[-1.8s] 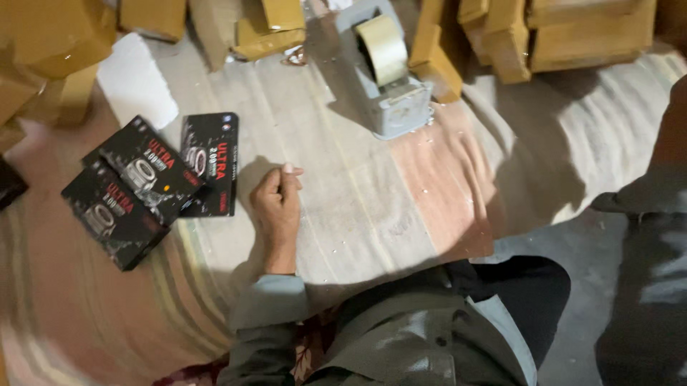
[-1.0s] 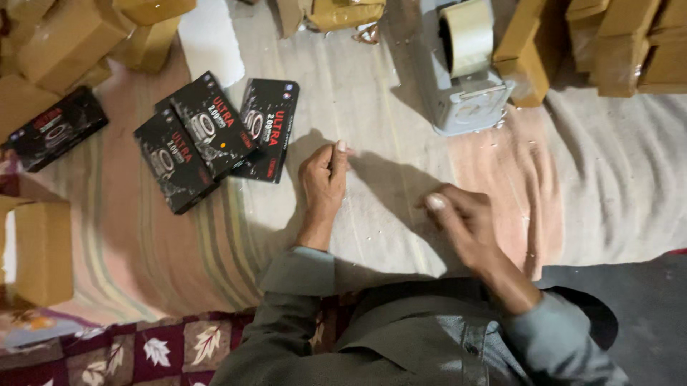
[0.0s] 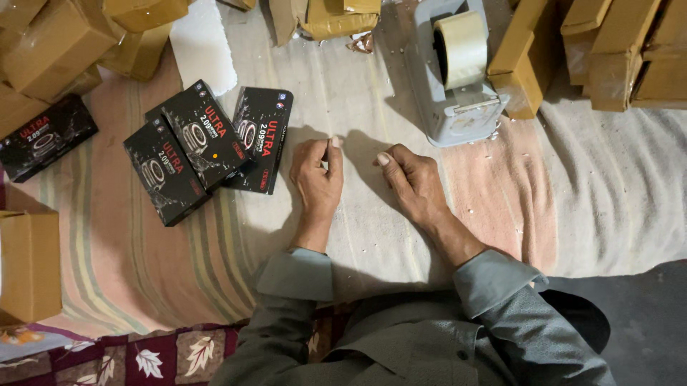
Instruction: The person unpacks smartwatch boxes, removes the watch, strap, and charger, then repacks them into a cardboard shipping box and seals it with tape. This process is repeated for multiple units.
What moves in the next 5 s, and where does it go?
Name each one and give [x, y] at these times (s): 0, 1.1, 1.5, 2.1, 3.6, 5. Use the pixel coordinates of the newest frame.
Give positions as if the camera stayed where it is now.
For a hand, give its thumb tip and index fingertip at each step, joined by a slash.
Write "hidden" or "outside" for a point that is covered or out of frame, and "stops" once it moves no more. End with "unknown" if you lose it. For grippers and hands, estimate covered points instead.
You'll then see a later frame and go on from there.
black smartwatch box lid: [258, 139] [258, 139] [258, 139] [301, 137] [408, 151] [313, 130]
left hand: [332, 142]/[331, 143] [354, 102]/[360, 108] [314, 125]/[312, 124] [322, 121]/[294, 89] [422, 117]/[393, 100] [318, 97]/[279, 81]
right hand: [381, 156]/[379, 167] [391, 148]/[387, 152] [390, 148]/[388, 154] [395, 146]/[389, 151] [410, 143]/[396, 154] [413, 145]/[410, 153]

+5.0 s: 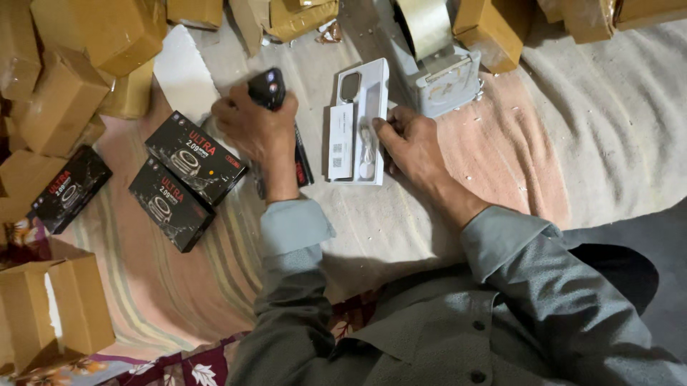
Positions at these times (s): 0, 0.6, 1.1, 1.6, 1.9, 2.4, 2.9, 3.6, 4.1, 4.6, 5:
black smartwatch box lid: [279, 129] [274, 151] [278, 150] [273, 141] stops
white smartwatch box tray: [362, 120] [319, 139] [338, 102] [325, 107] [250, 89] [292, 107] [316, 108] [319, 113] stops
smartwatch body: [350, 86] [332, 105] [318, 119] [318, 119] [318, 119] [346, 107] [369, 109] [357, 111] [351, 119] [347, 116] [349, 112]
black watch strap: hidden hidden hidden [374, 175] [353, 154] [313, 125] stops
white charger with cable: [366, 155] [342, 173] [322, 187] stops
white paper leaflet: [340, 142] [334, 146] [329, 151] stops
left hand: [284, 95]/[243, 89] [295, 133]/[250, 113] [305, 127]/[269, 105] [302, 94]/[317, 85] [227, 78]/[241, 64] [271, 94]/[270, 77] [298, 110]/[273, 68] [298, 114]/[278, 74] stops
right hand: [378, 122]/[380, 130] [315, 188]/[335, 115] [343, 153]/[357, 80] [374, 98]/[355, 111] [347, 137]/[347, 120] [345, 122]/[350, 88] [396, 96]/[373, 99] [410, 84]/[368, 99] [399, 82]/[362, 107] [388, 59]/[356, 107] [388, 64]/[359, 105]

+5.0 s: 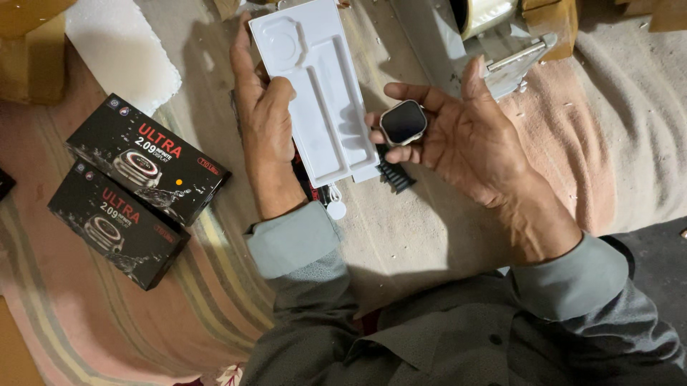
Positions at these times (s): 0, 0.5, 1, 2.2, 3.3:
left hand: [283, 86]/[252, 22] [282, 84]/[255, 18] [284, 84]/[261, 19] [287, 81]/[269, 26] [288, 81]/[269, 28]
right hand: [487, 60]/[389, 94] [425, 107]/[389, 107] [396, 142]/[401, 85] [455, 105]/[407, 63] [441, 96]/[393, 88]

